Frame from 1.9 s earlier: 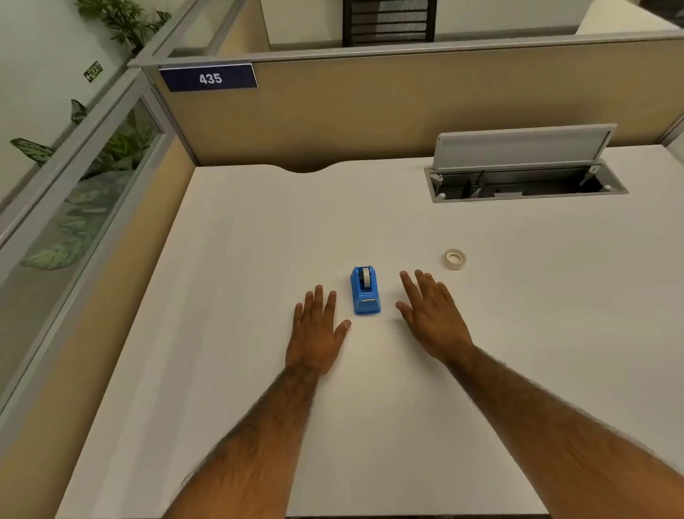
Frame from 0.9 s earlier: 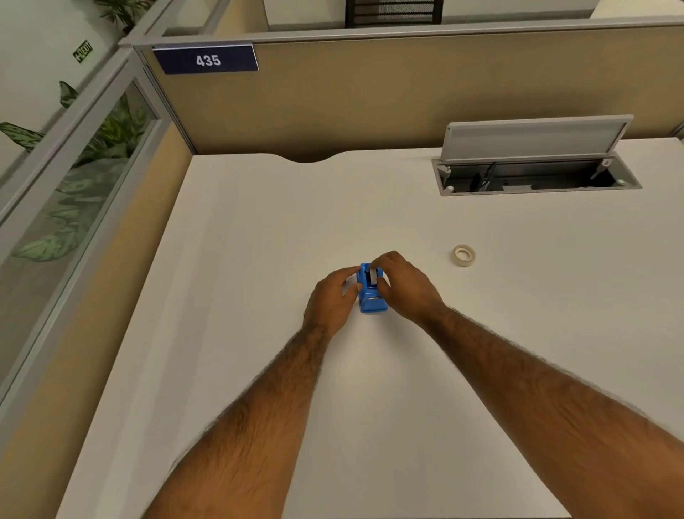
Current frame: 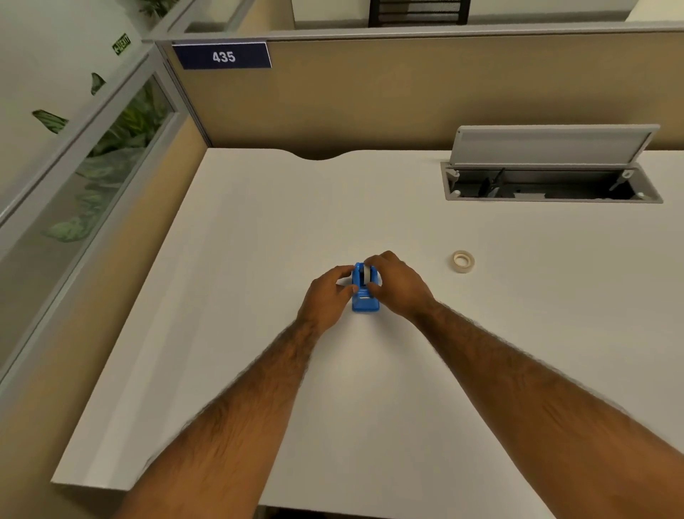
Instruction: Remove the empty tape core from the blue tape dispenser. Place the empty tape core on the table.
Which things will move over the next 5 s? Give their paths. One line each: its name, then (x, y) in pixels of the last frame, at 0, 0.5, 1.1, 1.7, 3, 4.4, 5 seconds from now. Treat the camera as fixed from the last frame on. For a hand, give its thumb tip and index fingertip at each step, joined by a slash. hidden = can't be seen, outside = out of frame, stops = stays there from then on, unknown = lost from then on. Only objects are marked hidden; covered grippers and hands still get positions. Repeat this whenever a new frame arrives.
empty white tape core: (367, 275) (366, 273) (370, 261) (356, 250) (357, 235) (362, 221) (362, 221)
small black tape spindle: (362, 276) (362, 274) (365, 261) (362, 251) (371, 246) (368, 246) (356, 246)
left hand: (353, 287)/(351, 269) (356, 286)/(353, 266) (359, 269)/(350, 256) (354, 251)/(361, 247) (358, 231)/(353, 231) (357, 229)/(360, 229) (352, 242)/(353, 240)
right hand: (367, 283)/(367, 267) (365, 282)/(367, 265) (364, 273)/(370, 253) (363, 256)/(362, 240) (371, 251)/(377, 238) (370, 248)/(370, 239) (410, 242)/(413, 234)

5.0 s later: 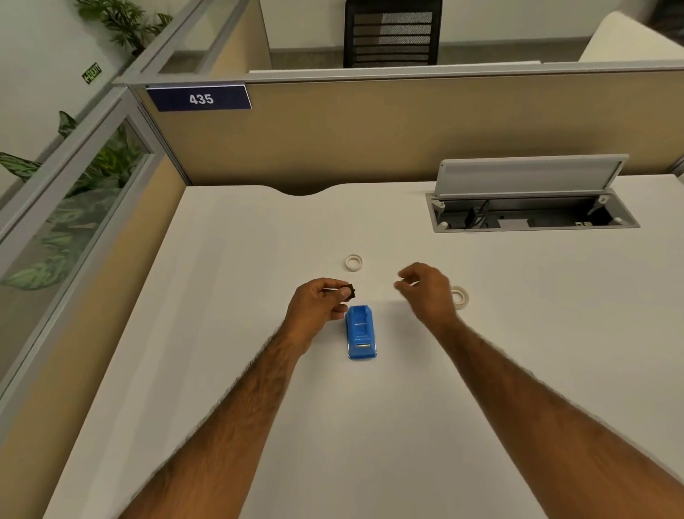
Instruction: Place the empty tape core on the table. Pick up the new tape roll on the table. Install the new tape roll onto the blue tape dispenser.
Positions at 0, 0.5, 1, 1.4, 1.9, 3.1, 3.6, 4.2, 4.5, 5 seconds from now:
new clear tape roll: (457, 297) (437, 294) (416, 291) (360, 294) (355, 299) (364, 310) (361, 314) stops
small black tape spindle: (349, 292) (347, 291) (348, 290) (352, 293) (351, 299) (361, 310) (357, 315) (362, 317) stops
left hand: (345, 289)/(346, 287) (342, 291)/(344, 287) (344, 296)/(346, 286) (349, 300)/(353, 288) (351, 306)/(348, 296) (341, 313)/(341, 302) (346, 321)/(342, 309) (346, 324)/(343, 309) (349, 325)/(344, 309) (359, 327)/(351, 306)
right hand: (404, 284)/(406, 276) (461, 299)/(454, 292) (409, 300)/(410, 280) (359, 304)/(357, 275) (355, 311)/(352, 282) (365, 324)/(361, 298) (361, 329)/(358, 306) (359, 333)/(357, 305) (359, 335)/(357, 304) (375, 314)/(367, 303)

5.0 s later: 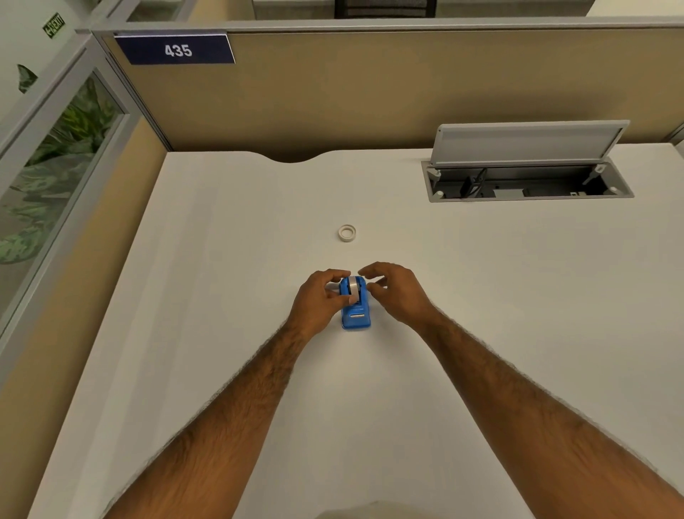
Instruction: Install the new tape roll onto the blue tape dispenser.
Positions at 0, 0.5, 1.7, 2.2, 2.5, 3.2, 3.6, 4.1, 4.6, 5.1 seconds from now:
right hand: (369, 284)/(362, 273) (355, 290)/(357, 275) (352, 272)/(355, 276) (353, 292)/(355, 278) (351, 281)/(355, 278) (355, 293)/(356, 277) (352, 291)/(352, 278) (352, 280)/(353, 275) (353, 288)/(354, 276) (350, 296)/(354, 278)

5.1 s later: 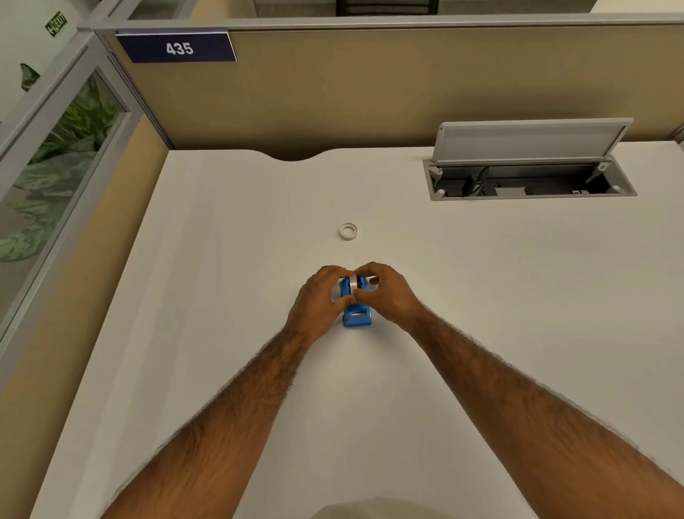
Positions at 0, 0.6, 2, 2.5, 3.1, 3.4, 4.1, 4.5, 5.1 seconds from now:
right hand: (351, 295)/(355, 276) (353, 273)/(355, 275) (353, 275)/(358, 276) (355, 279)/(359, 281) (358, 276)/(361, 281) (355, 270)/(360, 276) (358, 272)/(362, 279) (358, 275)/(362, 279) (356, 278)/(360, 281)

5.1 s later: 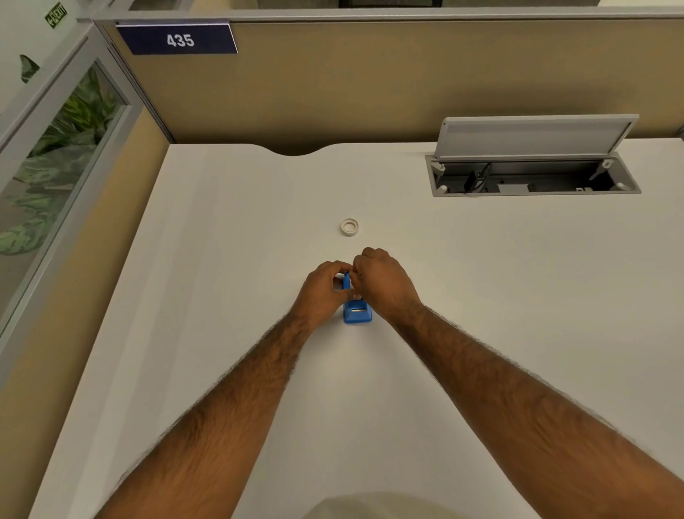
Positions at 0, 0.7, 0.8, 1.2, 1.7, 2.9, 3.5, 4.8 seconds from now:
left hand: (359, 293)/(351, 273) (360, 296)/(352, 274) (360, 296)/(352, 274) (360, 294)/(350, 274) (359, 296)/(352, 274) (360, 298)/(351, 274) (360, 296)/(350, 272) (345, 279)/(355, 270)
right hand: (357, 274)/(361, 277) (354, 275)/(356, 278) (355, 272)/(356, 277) (353, 272)/(355, 275) (357, 275)/(358, 278) (361, 275)/(362, 281) (358, 273)/(357, 277) (372, 300)/(358, 305)

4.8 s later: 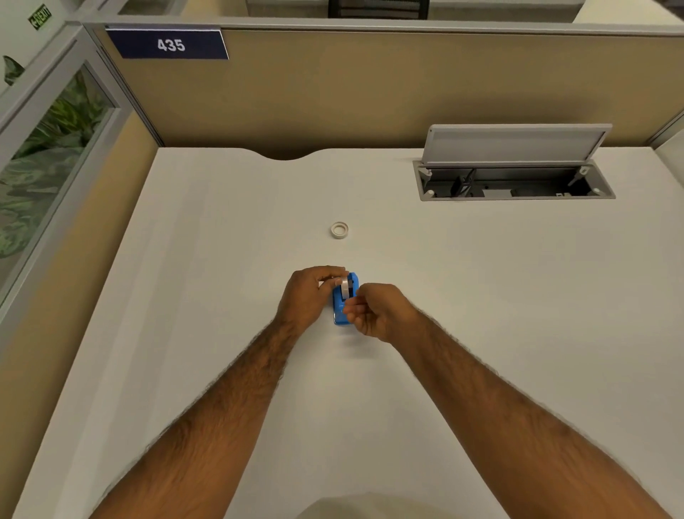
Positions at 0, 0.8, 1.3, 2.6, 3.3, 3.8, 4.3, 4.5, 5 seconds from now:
left hand: (336, 280)/(345, 272) (338, 280)/(346, 273) (349, 322)/(339, 271) (347, 317)/(336, 269) (347, 317)/(336, 269) (348, 318)/(336, 269) (349, 319)/(335, 269) (348, 321)/(335, 269) (341, 324)/(332, 269)
right hand: (362, 301)/(348, 306) (344, 288)/(338, 290) (349, 291)/(340, 291) (353, 317)/(343, 321) (353, 318)/(343, 323) (353, 315)/(344, 325) (353, 320)/(351, 329) (355, 329)/(351, 331) (354, 306)/(345, 322)

